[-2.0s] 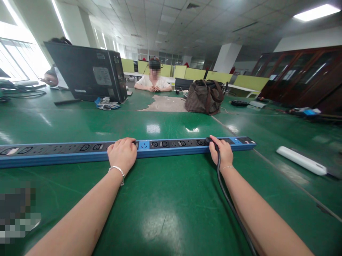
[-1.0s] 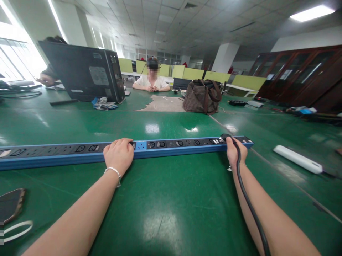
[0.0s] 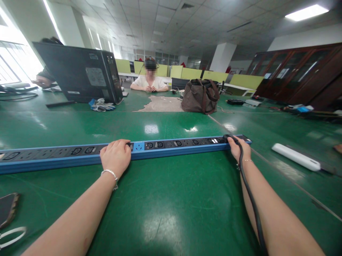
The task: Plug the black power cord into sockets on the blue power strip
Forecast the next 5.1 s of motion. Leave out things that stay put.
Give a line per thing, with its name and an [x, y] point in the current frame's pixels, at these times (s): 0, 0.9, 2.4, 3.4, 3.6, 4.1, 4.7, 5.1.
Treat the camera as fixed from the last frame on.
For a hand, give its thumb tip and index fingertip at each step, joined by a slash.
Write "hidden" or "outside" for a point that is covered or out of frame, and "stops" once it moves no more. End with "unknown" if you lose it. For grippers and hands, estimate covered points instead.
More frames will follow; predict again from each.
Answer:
black power cord with plug: [246, 186] [244, 186] [259, 186] [255, 187] [255, 188] [253, 187] [250, 184] [254, 185]
right hand: [229, 138]/[230, 138] [229, 140]/[229, 139] [250, 135]/[249, 134] [237, 139]/[237, 138] [237, 140]/[236, 139] [237, 141]/[237, 139] [237, 139]/[237, 135] [237, 140]/[235, 136]

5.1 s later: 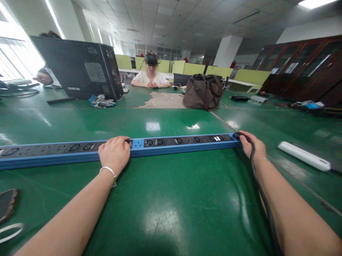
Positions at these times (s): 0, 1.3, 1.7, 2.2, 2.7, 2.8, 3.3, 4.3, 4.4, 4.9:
black power cord with plug: [258, 185] [252, 185] [249, 186] [250, 187] [248, 188] [248, 188] [253, 185] [229, 185] [230, 185] [223, 186]
right hand: [240, 137]/[239, 133] [236, 135]/[235, 130] [235, 136]/[235, 131] [233, 138]/[234, 132] [232, 139]/[233, 133] [233, 139]/[234, 133] [241, 132]/[239, 132] [211, 136]/[209, 130] [211, 136]/[210, 131] [209, 140]/[207, 134]

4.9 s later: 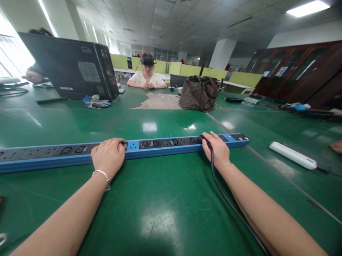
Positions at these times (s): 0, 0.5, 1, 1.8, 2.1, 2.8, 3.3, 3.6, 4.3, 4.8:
black power cord with plug: [218, 186] [217, 188] [218, 186] [181, 185] [176, 186] [180, 187] [171, 189] stops
right hand: [204, 141]/[202, 134] [204, 142]/[203, 135] [206, 141]/[206, 133] [167, 140]/[166, 134] [166, 141]/[164, 135] [169, 141]/[168, 133] [166, 146]/[164, 137] stops

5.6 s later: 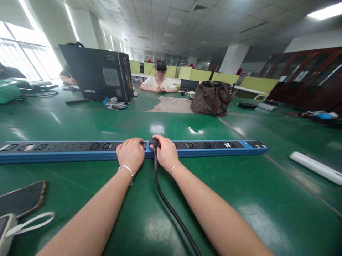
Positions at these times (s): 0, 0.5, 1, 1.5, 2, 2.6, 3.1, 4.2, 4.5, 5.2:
black power cord with plug: [159, 189] [153, 190] [152, 187] [152, 189] [152, 190] [153, 191] [153, 190] [216, 188] [195, 188] [195, 188]
right hand: [153, 144]/[153, 137] [151, 148]/[150, 141] [148, 149]/[150, 140] [151, 150]/[150, 139] [148, 149]/[147, 142] [148, 151]/[148, 142] [151, 148]/[151, 139] [205, 135]/[200, 136] [188, 139]/[184, 137] [185, 139]/[182, 136]

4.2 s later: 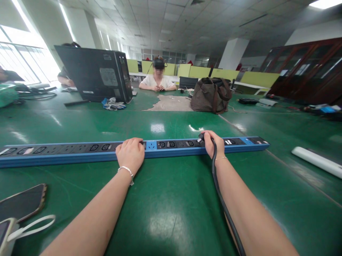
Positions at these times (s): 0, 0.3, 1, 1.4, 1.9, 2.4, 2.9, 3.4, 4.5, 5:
black power cord with plug: [217, 186] [196, 186] [196, 187] [197, 187] [189, 188] [185, 190] [186, 190] [186, 190] [188, 189] [218, 186]
left hand: [139, 144]/[143, 141] [140, 144]/[143, 142] [140, 144]/[143, 142] [140, 144]/[143, 142] [140, 144]/[143, 142] [139, 144]/[143, 142] [140, 143]/[143, 142] [154, 147]/[151, 139] [157, 151]/[150, 140] [158, 151]/[150, 140]
right hand: [205, 133]/[200, 134] [187, 137]/[184, 135] [185, 138]/[182, 135] [185, 138]/[181, 135] [181, 141]/[179, 140] [181, 143]/[180, 141] [181, 143]/[179, 138] [180, 143]/[179, 138] [183, 140]/[179, 137] [207, 131]/[206, 125]

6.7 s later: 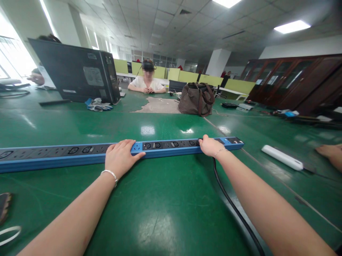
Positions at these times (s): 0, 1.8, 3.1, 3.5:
black power cord with plug: [223, 190] [249, 191] [252, 186] [223, 137]
right hand: [200, 139]/[203, 142] [227, 135]/[228, 144] [219, 138]/[224, 143] [219, 138]/[224, 143]

